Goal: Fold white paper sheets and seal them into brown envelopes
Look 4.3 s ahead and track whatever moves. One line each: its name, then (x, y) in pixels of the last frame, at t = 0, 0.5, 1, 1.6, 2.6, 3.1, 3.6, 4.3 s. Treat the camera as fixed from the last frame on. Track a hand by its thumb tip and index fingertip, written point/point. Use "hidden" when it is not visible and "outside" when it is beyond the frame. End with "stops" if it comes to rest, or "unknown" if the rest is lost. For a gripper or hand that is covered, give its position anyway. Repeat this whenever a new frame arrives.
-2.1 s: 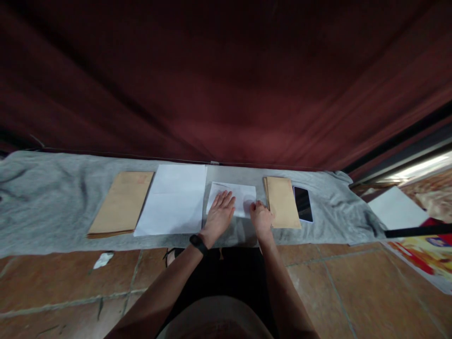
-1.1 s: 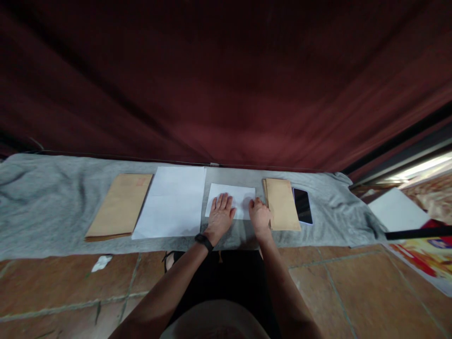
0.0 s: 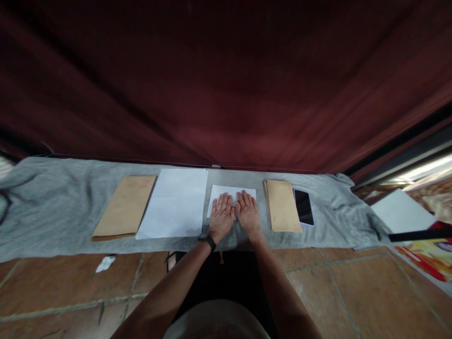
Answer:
left hand: (231, 210)/(231, 197) (236, 202)/(233, 190) (228, 201)/(222, 190) (226, 203)/(223, 191) (240, 205)/(237, 193) (232, 204)/(226, 192) (228, 219)/(226, 205) (225, 228)/(220, 212)
right hand: (237, 204)/(239, 194) (244, 205)/(249, 194) (244, 205)/(249, 195) (229, 201)/(232, 192) (245, 206)/(250, 195) (244, 206)/(251, 195) (244, 206)/(249, 195) (236, 226)/(242, 212)

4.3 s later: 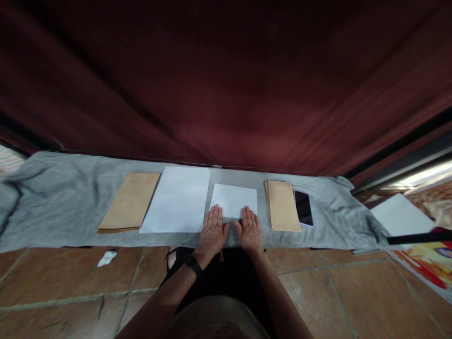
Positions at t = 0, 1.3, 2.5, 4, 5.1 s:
left hand: (226, 225)/(221, 210) (229, 197)/(224, 187) (224, 213)/(219, 200) (231, 201)/(228, 190) (231, 209)/(231, 198)
right hand: (237, 224)/(243, 210) (245, 199)/(251, 190) (248, 212)/(253, 201) (241, 197)/(242, 189) (255, 206)/(254, 209)

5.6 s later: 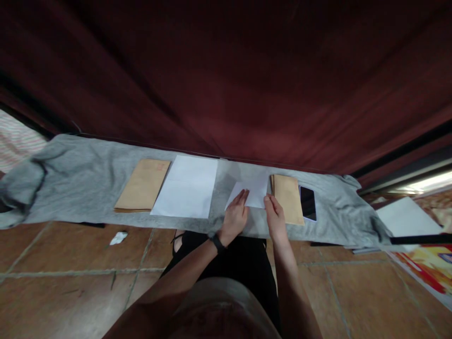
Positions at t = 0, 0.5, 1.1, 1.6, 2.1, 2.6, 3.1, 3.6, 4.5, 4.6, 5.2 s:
folded white paper sheet: (249, 190) (238, 198) (237, 201) stops
left hand: (248, 203)/(249, 193) (234, 203)/(238, 205) (243, 219)/(244, 206) (241, 220)/(246, 206) (241, 225)/(238, 206) (232, 215)/(232, 202) (236, 201)/(239, 189) (234, 199)/(230, 186) (234, 220)/(232, 204) (234, 221)/(229, 205) (237, 224)/(240, 210)
right hand: (267, 199)/(260, 196) (258, 211)/(257, 212) unknown

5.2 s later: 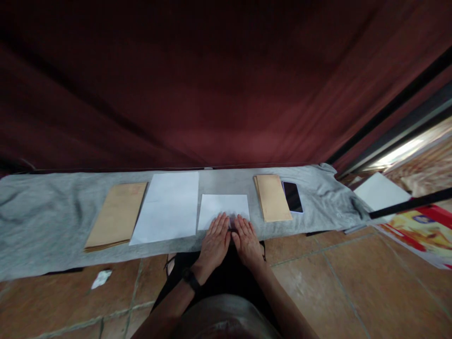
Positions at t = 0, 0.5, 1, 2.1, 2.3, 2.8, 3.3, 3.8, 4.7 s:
folded white paper sheet: (224, 212) (224, 211) (224, 212) (225, 212) (224, 211) (225, 212) (230, 194) (223, 217) (224, 216)
left hand: (227, 235)/(228, 219) (231, 220)/(230, 207) (229, 214)/(229, 201) (223, 220)/(218, 207) (219, 208)/(214, 196) (217, 207)/(212, 197) (209, 208)/(206, 196) (197, 218)/(199, 207) (220, 228)/(224, 216)
right hand: (235, 235)/(236, 220) (233, 241)/(231, 227) (235, 240)/(234, 224) (241, 236)/(243, 222) (244, 235)/(246, 221) (245, 216)/(248, 215) (254, 201)/(252, 202) (237, 237)/(228, 231) (242, 242)/(233, 233)

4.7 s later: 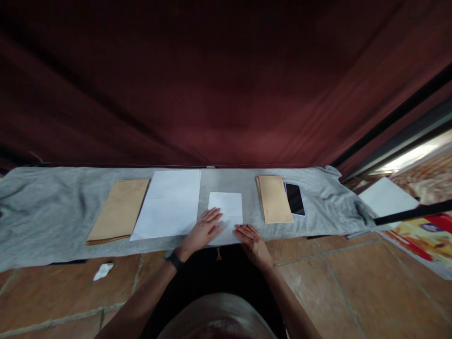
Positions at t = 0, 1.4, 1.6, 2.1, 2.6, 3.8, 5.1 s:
left hand: (220, 227)/(224, 215) (213, 216)/(211, 218) (213, 213)/(210, 214) (214, 206)/(211, 206) (214, 202)/(211, 204) (214, 202)/(210, 203) (225, 212)/(219, 199)
right hand: (242, 242)/(233, 233) (243, 216)/(245, 218) (242, 213)/(245, 215) (242, 206)/(246, 207) (242, 202)/(246, 203) (228, 215)/(229, 203) (232, 213)/(234, 201)

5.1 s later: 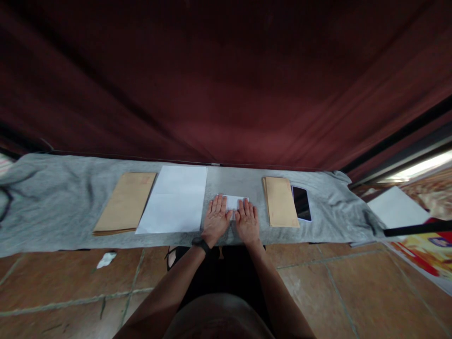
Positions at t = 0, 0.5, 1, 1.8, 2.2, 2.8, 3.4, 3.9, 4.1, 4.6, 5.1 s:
left hand: (230, 212)/(225, 198) (231, 212)/(224, 197) (232, 216)/(232, 204) (223, 209)/(220, 196) (232, 225)/(234, 212) (229, 225)/(232, 211) (227, 225)/(226, 208) (233, 221)/(236, 208) (235, 216)/(237, 203) (230, 210)/(232, 198) (229, 209)/(226, 196)
right hand: (237, 213)/(240, 202) (243, 213)/(246, 201) (236, 217)/(236, 204) (242, 214)/(245, 202) (242, 214)/(245, 202) (229, 224)/(232, 209) (239, 227)/(244, 212) (240, 227)/(244, 212) (240, 226)/(244, 211) (234, 214)/(235, 203) (239, 211)/(243, 199)

